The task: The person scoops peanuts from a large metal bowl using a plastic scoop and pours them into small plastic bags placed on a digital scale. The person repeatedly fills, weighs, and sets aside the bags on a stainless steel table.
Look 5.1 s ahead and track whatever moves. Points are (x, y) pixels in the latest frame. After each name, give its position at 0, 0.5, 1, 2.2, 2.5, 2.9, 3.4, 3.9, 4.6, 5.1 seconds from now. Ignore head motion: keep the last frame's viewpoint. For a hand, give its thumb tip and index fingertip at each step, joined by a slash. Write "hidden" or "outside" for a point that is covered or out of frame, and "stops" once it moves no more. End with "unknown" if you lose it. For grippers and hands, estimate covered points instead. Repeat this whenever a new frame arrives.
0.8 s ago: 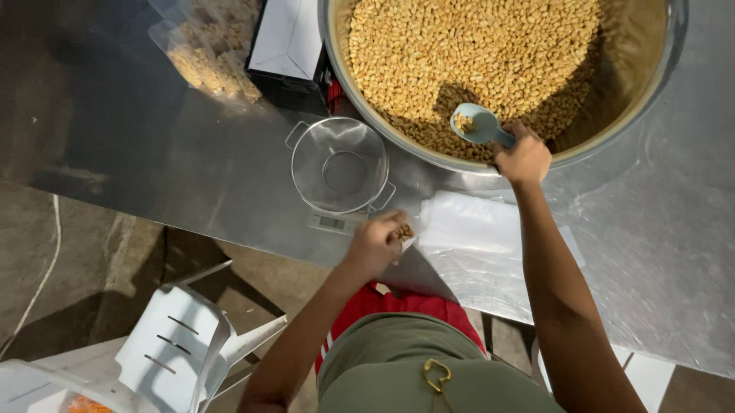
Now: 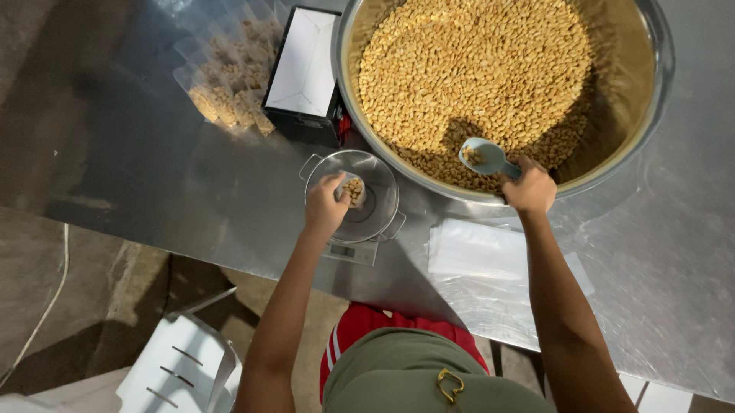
light blue plastic scoop: (487, 158) (487, 158) (487, 158) (415, 178) (387, 201) (382, 203) (382, 210) (384, 213) (428, 197) (437, 201)
small plastic bag of peanuts: (353, 192) (356, 186) (356, 187) (362, 191) (360, 198) (362, 204) (360, 203) (359, 205) (372, 195) (366, 198)
left hand: (346, 193)/(343, 172) (359, 190)/(356, 177) (353, 191)/(349, 179) (363, 215)/(342, 178) (372, 216)/(357, 186) (369, 212)/(363, 189) (374, 211)/(367, 185) (368, 216)/(362, 187) (367, 207)/(361, 187) (376, 216)/(356, 181)
right hand: (501, 174)/(513, 165) (501, 174)/(513, 164) (503, 175)/(515, 165) (448, 196)/(443, 179) (409, 216)/(415, 197) (400, 214)/(406, 199) (398, 225)/(405, 211) (405, 229)/(410, 212) (448, 223)/(451, 208) (456, 228)/(461, 213)

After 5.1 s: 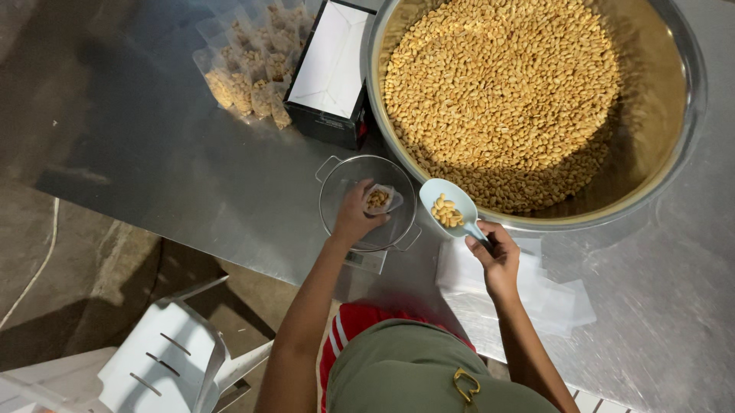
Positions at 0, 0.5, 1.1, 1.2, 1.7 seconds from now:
light blue plastic scoop: (452, 211) (461, 210) (480, 216) (480, 232) (470, 239)
small plastic bag of peanuts: (380, 200) (377, 198) (370, 183) (372, 191) (276, 192)
left hand: (387, 219)/(370, 181) (372, 223)/(350, 183) (380, 212)/(376, 192) (378, 201)/(380, 189) (279, 210)/(276, 207)
right hand: (469, 240)/(476, 226) (475, 243)/(482, 228) (492, 256)/(498, 243) (494, 267)/(500, 255) (479, 279)/(490, 266)

